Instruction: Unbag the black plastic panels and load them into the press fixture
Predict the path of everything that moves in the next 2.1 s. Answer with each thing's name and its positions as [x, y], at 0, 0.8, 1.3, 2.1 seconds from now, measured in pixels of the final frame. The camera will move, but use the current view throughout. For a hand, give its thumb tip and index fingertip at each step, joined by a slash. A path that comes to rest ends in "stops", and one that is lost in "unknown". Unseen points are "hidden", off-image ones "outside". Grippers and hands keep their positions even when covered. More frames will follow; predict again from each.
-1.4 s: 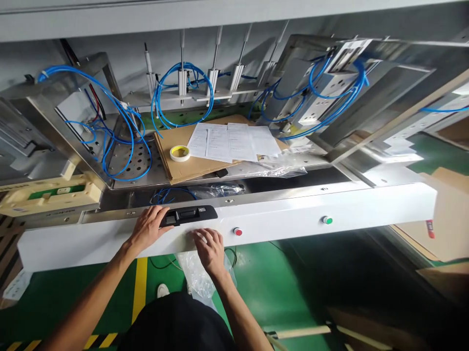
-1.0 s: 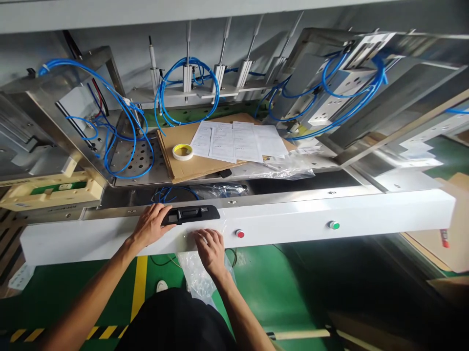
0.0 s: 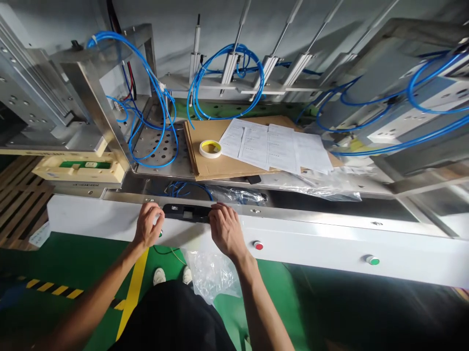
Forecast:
black plastic panel: [188, 213] [197, 217] [201, 214] [195, 224]
left hand: [160, 211]/[163, 216] [185, 223]/[192, 211] [190, 214]/[194, 200] [183, 231]/[184, 217]
right hand: [212, 215]/[208, 215] [205, 224]/[206, 210] [209, 216]/[202, 206] [208, 243]/[212, 233]

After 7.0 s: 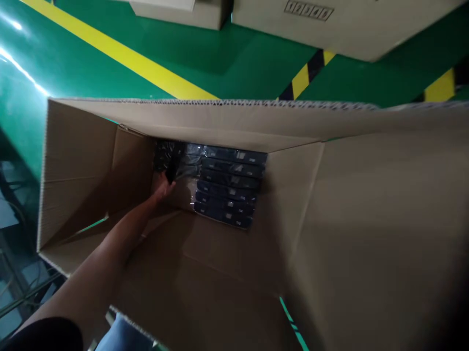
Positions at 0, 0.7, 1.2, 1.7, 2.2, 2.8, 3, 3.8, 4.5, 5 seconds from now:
black plastic panel: [173, 164] [168, 279] hidden hidden hidden hidden hidden hidden hidden hidden
clear plastic wrapper: [173, 164] outside hidden hidden hidden hidden hidden hidden hidden hidden

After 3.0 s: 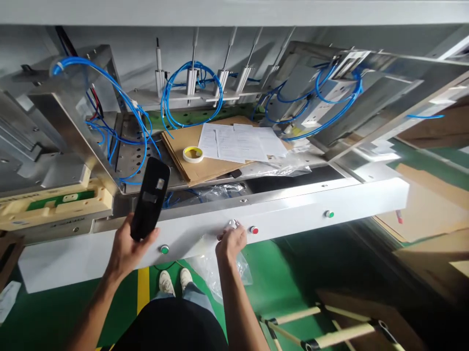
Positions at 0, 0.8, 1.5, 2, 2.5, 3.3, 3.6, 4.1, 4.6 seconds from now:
black plastic panel: [150, 199] [163, 189] [129, 241] [42, 192] [46, 190] [52, 201] stops
clear plastic wrapper: [220, 244] [199, 224] hidden hidden hidden [193, 228] stops
left hand: [157, 226]/[145, 226] [172, 209]/[163, 210] unknown
right hand: [240, 222]/[234, 220] [202, 229]/[208, 213] [127, 255]/[130, 224] [55, 195]/[56, 182] [52, 187]/[67, 177] [127, 275]/[117, 266] [262, 247]/[263, 238] [327, 224]/[327, 220] [311, 234]/[316, 224]

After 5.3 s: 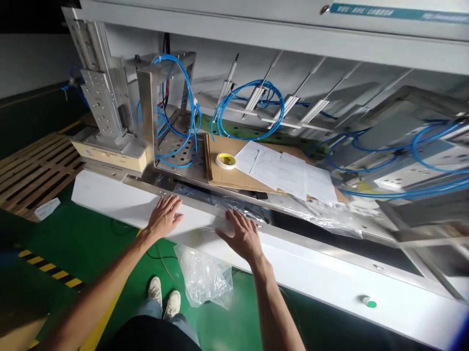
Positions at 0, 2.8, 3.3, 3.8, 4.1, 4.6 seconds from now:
left hand: [180, 212]/[181, 200] outside outside outside outside outside

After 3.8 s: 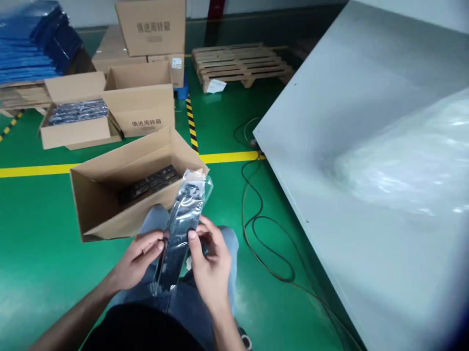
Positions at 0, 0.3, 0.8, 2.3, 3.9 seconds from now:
black plastic panel: [180, 234] [192, 275] [184, 283] [159, 241] [164, 237]
clear plastic wrapper: [182, 228] [196, 267] [189, 274] [167, 249] [169, 237]
left hand: [164, 240]/[164, 250] [166, 275]/[164, 291] [170, 288]/[170, 282] [149, 237]/[158, 251] unknown
right hand: [191, 230]/[195, 214] [217, 260]/[213, 249] [210, 267]/[207, 257] [179, 284]/[173, 276] [184, 273]/[176, 263]

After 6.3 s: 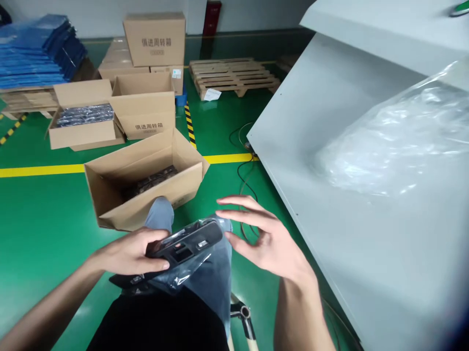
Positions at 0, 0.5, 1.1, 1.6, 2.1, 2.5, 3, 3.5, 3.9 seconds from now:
black plastic panel: [172, 253] [167, 255] [160, 216] [153, 197] [159, 198] [175, 208] [199, 252] [182, 253] [190, 256]
clear plastic wrapper: [180, 265] [173, 269] [176, 229] [177, 208] [173, 205] [183, 223] [205, 245] [194, 243] [199, 248]
left hand: [170, 263]/[161, 256] [166, 262]/[170, 251] [171, 208]/[168, 204] [163, 188]/[156, 189] [167, 188]/[160, 191] [183, 211]/[179, 205] [173, 257]/[172, 252] [166, 262]/[158, 253] [163, 256]/[163, 254]
right hand: [222, 226]/[213, 214] [217, 234]/[212, 218] [213, 221]/[213, 214] [173, 249]/[170, 251] [169, 261]/[162, 253] [200, 227]/[208, 209] [237, 255]/[232, 224] [236, 248]/[228, 250] [231, 236]/[225, 233]

